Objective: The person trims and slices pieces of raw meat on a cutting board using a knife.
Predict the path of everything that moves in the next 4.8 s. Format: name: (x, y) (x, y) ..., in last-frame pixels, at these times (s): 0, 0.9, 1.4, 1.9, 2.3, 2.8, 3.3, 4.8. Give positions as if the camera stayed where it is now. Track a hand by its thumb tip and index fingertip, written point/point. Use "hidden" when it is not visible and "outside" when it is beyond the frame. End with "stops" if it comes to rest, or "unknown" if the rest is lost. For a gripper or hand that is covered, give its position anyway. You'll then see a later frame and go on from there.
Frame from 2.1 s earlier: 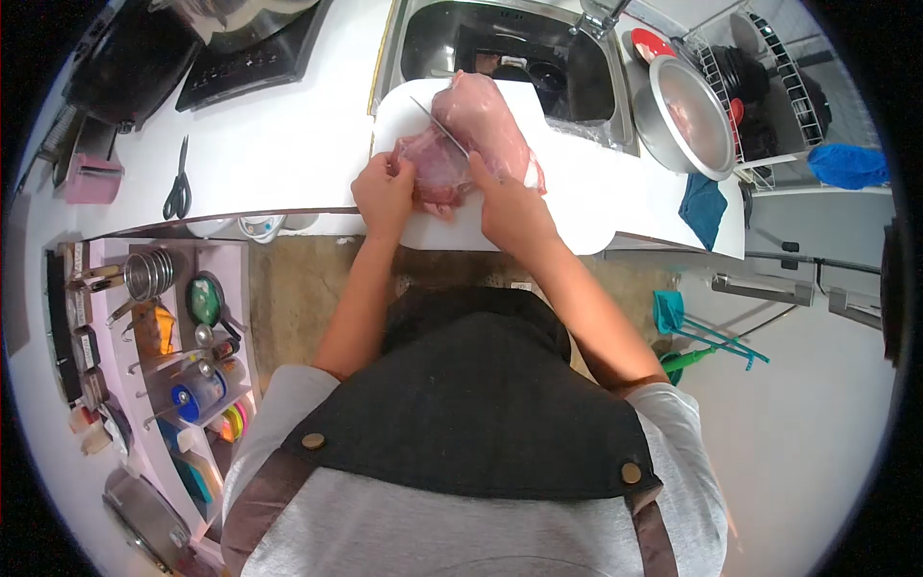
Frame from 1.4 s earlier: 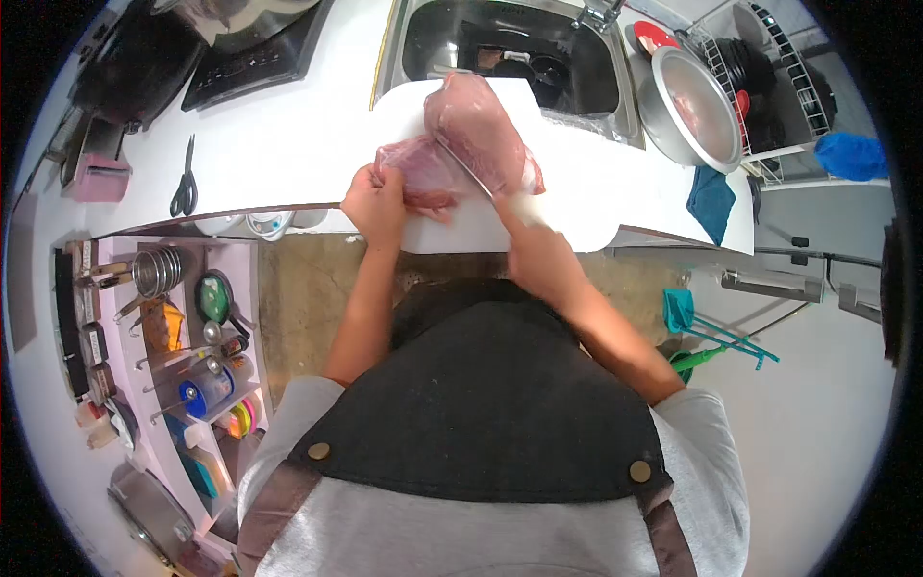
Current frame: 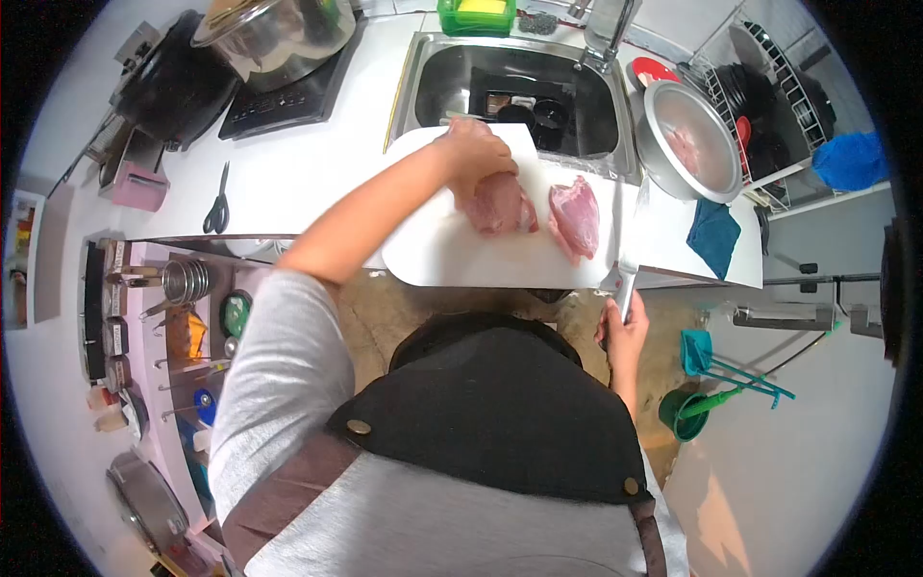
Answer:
kitchen knife: (632, 248) (613, 244) (633, 245) (656, 261) (651, 261) (645, 261) (651, 241) (607, 218)
large piece of raw meat: (487, 185) (434, 149) (439, 169) stops
small piece of raw meat: (574, 218) (574, 218) (574, 218) (569, 202) (579, 209) (577, 204) (586, 201) (582, 219)
left hand: (477, 200)/(516, 173) (433, 143)/(434, 126) (524, 194)/(543, 164) (570, 192)/(578, 190) (572, 239)/(581, 227) (572, 232)/(575, 213) (598, 187)/(581, 186) (577, 214)/(591, 206)
right hand: (609, 300)/(616, 281) (593, 299)/(600, 280) (621, 292)/(623, 273) (640, 312)/(645, 294) (640, 316)/(644, 297) (635, 313)/(638, 294) (645, 297)/(649, 267) (610, 266)/(620, 230)

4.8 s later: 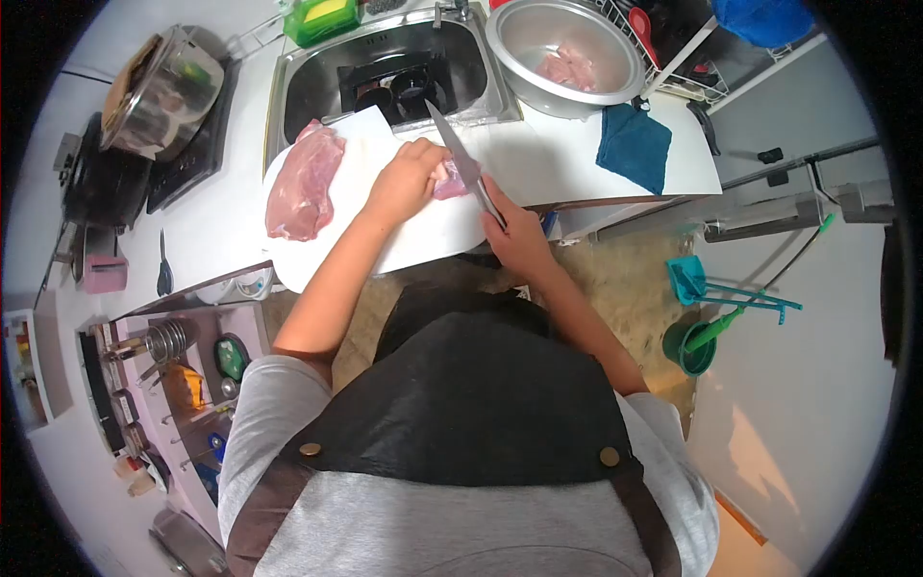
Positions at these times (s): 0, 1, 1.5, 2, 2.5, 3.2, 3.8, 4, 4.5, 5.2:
kitchen knife: (466, 167) (480, 196) (488, 161) (487, 158) (453, 163) (398, 207) (381, 213) (394, 225) (386, 219) (436, 249)
small piece of raw meat: (447, 177) (436, 176) (435, 169) (413, 180) (413, 186) (409, 192) (403, 198) stops
left hand: (431, 176)/(443, 162) (397, 174)/(413, 165) (401, 140)/(413, 126) (357, 161)/(364, 164) (399, 198)/(390, 171) (380, 229)/(375, 222) (378, 233)/(372, 225) (378, 233)/(371, 225) (374, 233)/(369, 223) (368, 234)/(362, 223)
right hand: (485, 218)/(487, 175) (495, 263)/(504, 219) (510, 224)/(509, 185) (514, 218)/(510, 180) (487, 218)/(481, 185) (446, 243)/(426, 208) (424, 269)/(409, 226) (439, 283)/(422, 238) (430, 266)/(410, 230) (507, 305)/(475, 265)

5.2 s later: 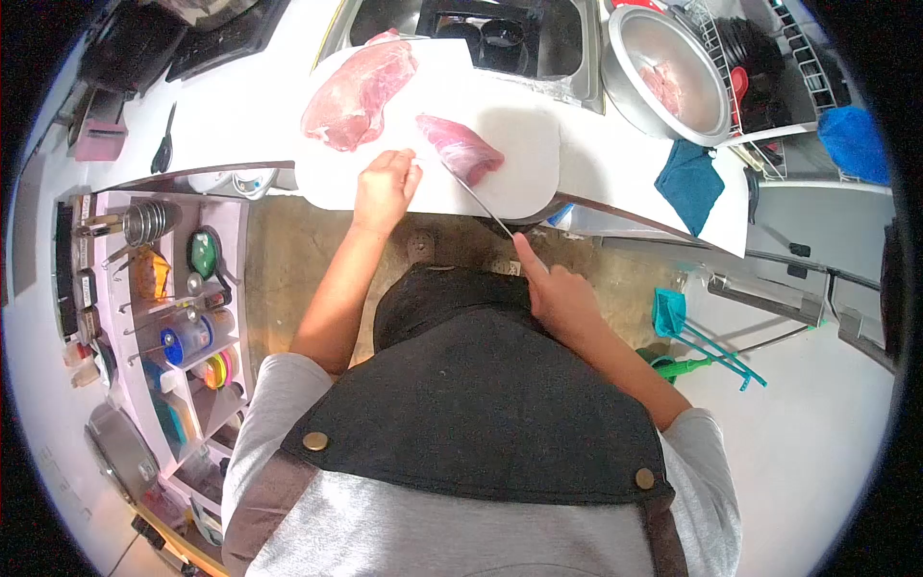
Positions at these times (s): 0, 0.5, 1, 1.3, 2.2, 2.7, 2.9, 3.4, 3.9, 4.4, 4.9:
kitchen knife: (483, 206) (468, 171) (498, 207) (552, 231) (591, 201) (552, 186) (559, 182) (532, 179) (569, 170) (551, 178) (546, 161)
left hand: (416, 166)/(413, 153) (392, 181)/(397, 167) (369, 180)/(380, 172) (404, 112)/(413, 110) (452, 141)/(474, 123) (473, 135)/(478, 124) (435, 123)/(432, 111) (457, 137)/(457, 132) (463, 116)/(465, 102) (448, 131)/(459, 126) (457, 107)/(460, 107)
right hand: (535, 286)/(519, 236) (512, 238)/(498, 191) (550, 279)/(530, 231) (595, 298)/(590, 257) (600, 275)/(616, 236) (572, 258)/(579, 216) (575, 252)/(586, 212) (554, 251)/(561, 204) (572, 244)/(589, 201) (554, 247)/(574, 204) (550, 225)/(562, 193)

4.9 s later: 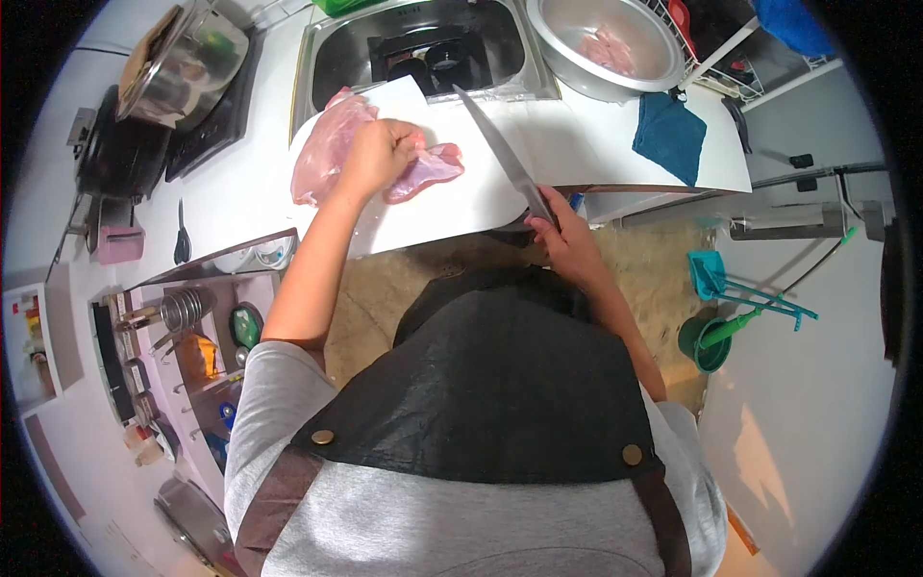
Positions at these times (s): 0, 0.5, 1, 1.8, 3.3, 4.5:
kitchen knife: (511, 163) (517, 167) (508, 175) (519, 187) (504, 174) (529, 177)
small piece of raw meat: (425, 170) (422, 166) (425, 168) (442, 164) (429, 174) (438, 133)
left hand: (413, 141)/(416, 140) (399, 195)/(393, 183) (409, 177)/(408, 162) (455, 174)/(459, 167) (424, 168)/(427, 156) (411, 108)/(415, 104)
right hand: (532, 222)/(537, 188) (543, 231)/(544, 193) (536, 232)/(534, 195) (547, 240)/(541, 207) (535, 223)/(527, 191) (554, 227)/(547, 194)

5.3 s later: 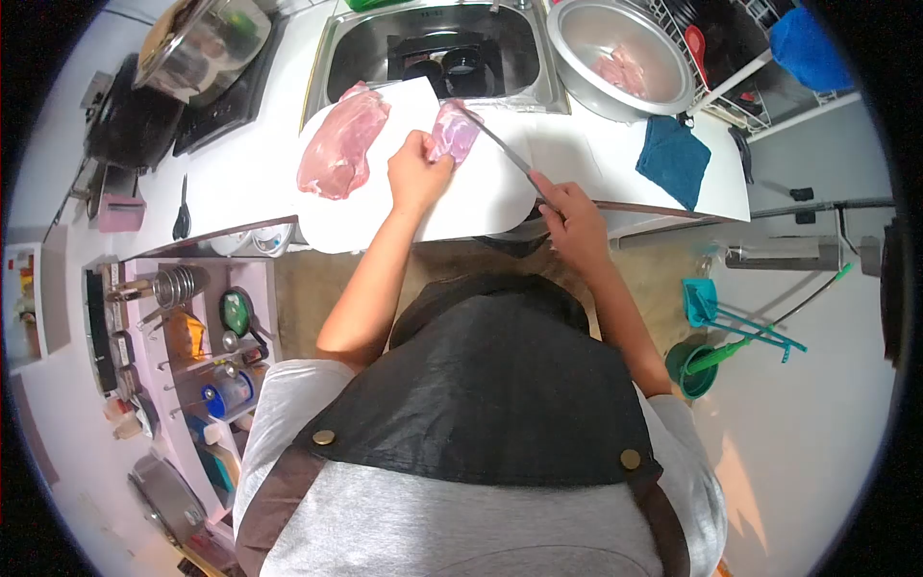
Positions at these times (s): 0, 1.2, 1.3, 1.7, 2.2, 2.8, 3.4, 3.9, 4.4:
kitchen knife: (511, 153) (534, 176) (537, 175) (512, 175) (478, 157) (485, 162) (499, 163) (501, 184) (496, 205)
small piece of raw meat: (453, 133) (448, 159) (459, 163) (463, 166) (454, 166) (451, 164) (450, 164) (462, 168) (459, 170)
left hand: (449, 154)/(431, 152) (459, 141)/(459, 134) (464, 149)/(463, 143) (462, 160)/(453, 165) (460, 158)/(458, 168) (448, 172)/(449, 180) (444, 179)/(449, 187) (471, 174)/(455, 169) (464, 176)/(462, 175)
right hand: (546, 209)/(534, 173) (552, 236)/(555, 197) (556, 239)/(558, 200) (536, 225)/(535, 189) (515, 193)/(502, 166) (527, 196)/(510, 169) (533, 200)/(524, 165) (517, 244)/(522, 200) (511, 266)/(515, 221)

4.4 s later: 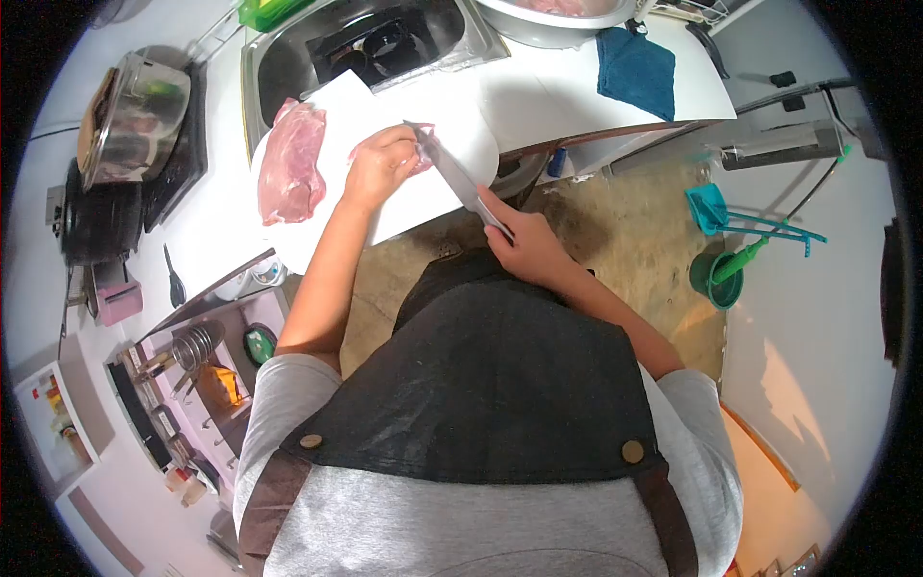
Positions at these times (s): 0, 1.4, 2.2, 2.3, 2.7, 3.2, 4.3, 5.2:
kitchen knife: (456, 176) (409, 152) (436, 179) (454, 189) (419, 170) (425, 144) (410, 154) (409, 184)
small piece of raw meat: (408, 151) (396, 156) (389, 160) (386, 158) (383, 159) (388, 156) (399, 152) (382, 160)
left hand: (415, 156)/(413, 156) (377, 165)/(367, 167) (356, 171)/(336, 173) (355, 174)/(335, 176) (341, 174)/(323, 178) (364, 161)/(356, 145) (383, 157)/(381, 146) (355, 170)/(355, 165)
right hand: (490, 233)/(482, 186) (449, 200)/(434, 158) (489, 228)/(467, 189) (509, 232)/(487, 193) (467, 217)/(448, 179) (472, 193)/(453, 151) (443, 196)/(433, 154) (465, 226)/(440, 187)

